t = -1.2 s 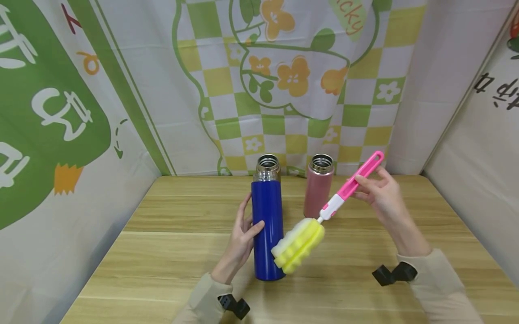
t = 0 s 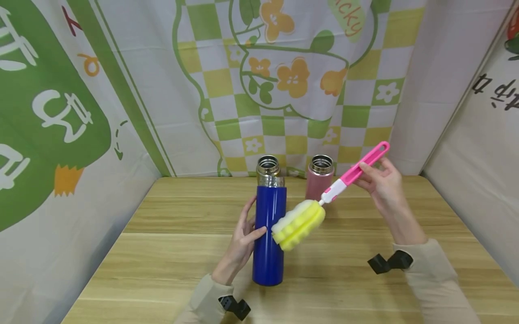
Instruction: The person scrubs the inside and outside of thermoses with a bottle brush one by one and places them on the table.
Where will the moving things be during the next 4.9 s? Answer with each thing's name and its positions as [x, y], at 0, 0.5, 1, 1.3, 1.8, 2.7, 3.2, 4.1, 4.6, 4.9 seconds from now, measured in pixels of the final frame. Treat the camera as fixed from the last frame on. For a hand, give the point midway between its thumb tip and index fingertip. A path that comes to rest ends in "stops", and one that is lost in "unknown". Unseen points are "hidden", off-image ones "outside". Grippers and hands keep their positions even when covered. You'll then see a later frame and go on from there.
yellow sponge bottle brush with pink handle: [331, 193] [334, 182] [346, 170] [356, 174] [358, 182] [351, 174] [344, 182] [329, 226] [331, 207] [335, 192]
right hand: [353, 160] [361, 153] [378, 151] [389, 155] [388, 161] [384, 155] [374, 160] [345, 187] [352, 173] [360, 163]

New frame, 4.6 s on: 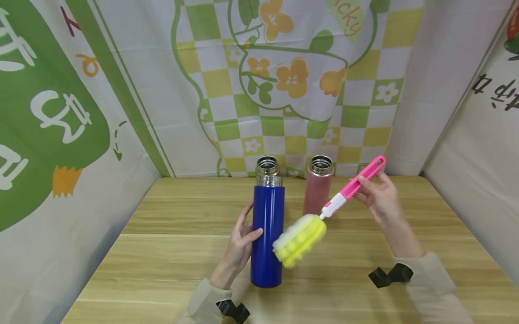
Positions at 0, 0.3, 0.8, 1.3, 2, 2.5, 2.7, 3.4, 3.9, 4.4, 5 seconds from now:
yellow sponge bottle brush with pink handle: [331, 208] [334, 192] [340, 178] [348, 175] [352, 187] [354, 188] [355, 187] [345, 184] [336, 206] [328, 228] [328, 222]
right hand: [351, 173] [360, 164] [370, 156] [380, 157] [383, 168] [384, 168] [385, 167] [375, 164] [360, 176] [344, 188] [346, 184]

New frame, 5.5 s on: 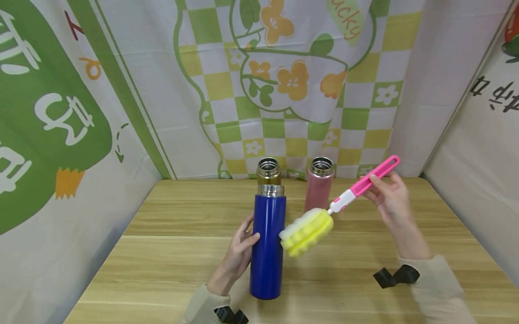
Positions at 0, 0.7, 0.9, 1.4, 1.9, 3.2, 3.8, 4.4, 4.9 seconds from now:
yellow sponge bottle brush with pink handle: [341, 202] [348, 186] [348, 186] [353, 183] [357, 190] [347, 195] [340, 211] [333, 232] [339, 212]
right hand: [363, 173] [377, 166] [377, 166] [383, 167] [386, 173] [375, 173] [362, 183] [348, 193] [361, 180]

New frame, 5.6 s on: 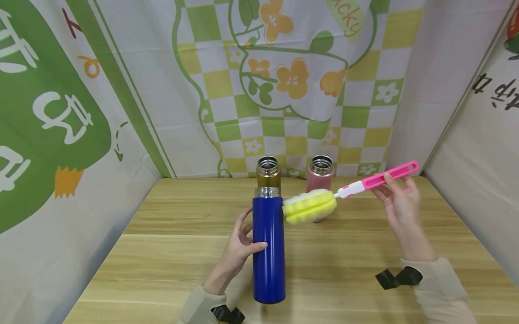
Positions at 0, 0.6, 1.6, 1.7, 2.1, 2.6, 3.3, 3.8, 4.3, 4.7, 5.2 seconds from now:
blue thermos: [268, 246] [258, 234] [235, 210] [235, 209] [238, 210] [239, 208] [238, 204] [238, 207] [239, 211] [241, 213] [236, 204]
yellow sponge bottle brush with pink handle: [349, 190] [354, 197] [351, 221] [348, 222] [343, 221] [337, 217] [320, 226] [329, 223] [337, 219] [328, 221] [335, 230]
left hand: [253, 222] [240, 217] [214, 202] [214, 201] [217, 202] [217, 201] [217, 198] [218, 201] [219, 205] [222, 206] [222, 199]
right hand: [378, 172] [385, 183] [377, 195] [374, 196] [369, 194] [360, 193] [343, 199] [353, 196] [360, 193] [351, 197] [359, 205]

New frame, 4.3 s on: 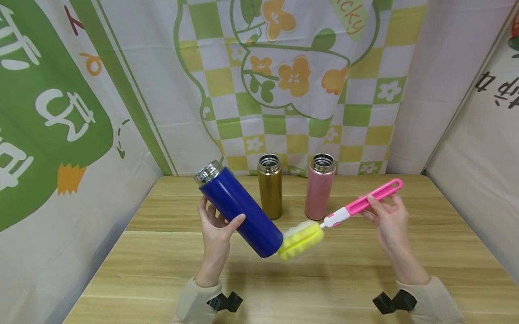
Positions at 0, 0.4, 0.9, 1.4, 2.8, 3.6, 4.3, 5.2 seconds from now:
blue thermos: [240, 209] [242, 211] [237, 202] [226, 193] [205, 191] stops
yellow sponge bottle brush with pink handle: [338, 217] [329, 220] [336, 228] [354, 230] [362, 231] [363, 231] [363, 227] [358, 223]
left hand: [221, 203] [224, 203] [223, 197] [217, 187] [197, 186] [196, 191] [230, 193] [259, 182]
right hand: [361, 192] [352, 196] [360, 203] [378, 207] [385, 208] [386, 209] [385, 205] [380, 203]

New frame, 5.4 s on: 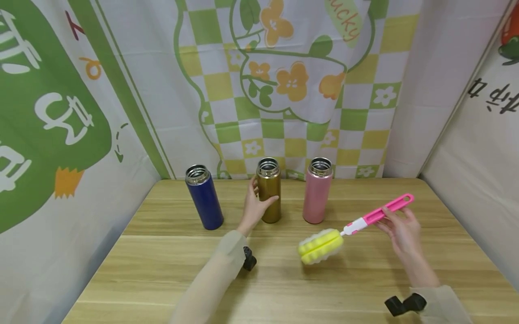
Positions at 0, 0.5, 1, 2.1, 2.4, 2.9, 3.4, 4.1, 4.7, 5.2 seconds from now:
yellow sponge bottle brush with pink handle: [355, 227] [355, 226] [360, 221] [363, 175] [364, 159] [346, 148] [332, 143] [314, 144] [302, 149] [291, 159]
gold thermos: [269, 191] [269, 191] [271, 201] [286, 227] [287, 228] stops
left hand: [259, 185] [261, 186] [263, 196] [279, 221] [279, 223] stops

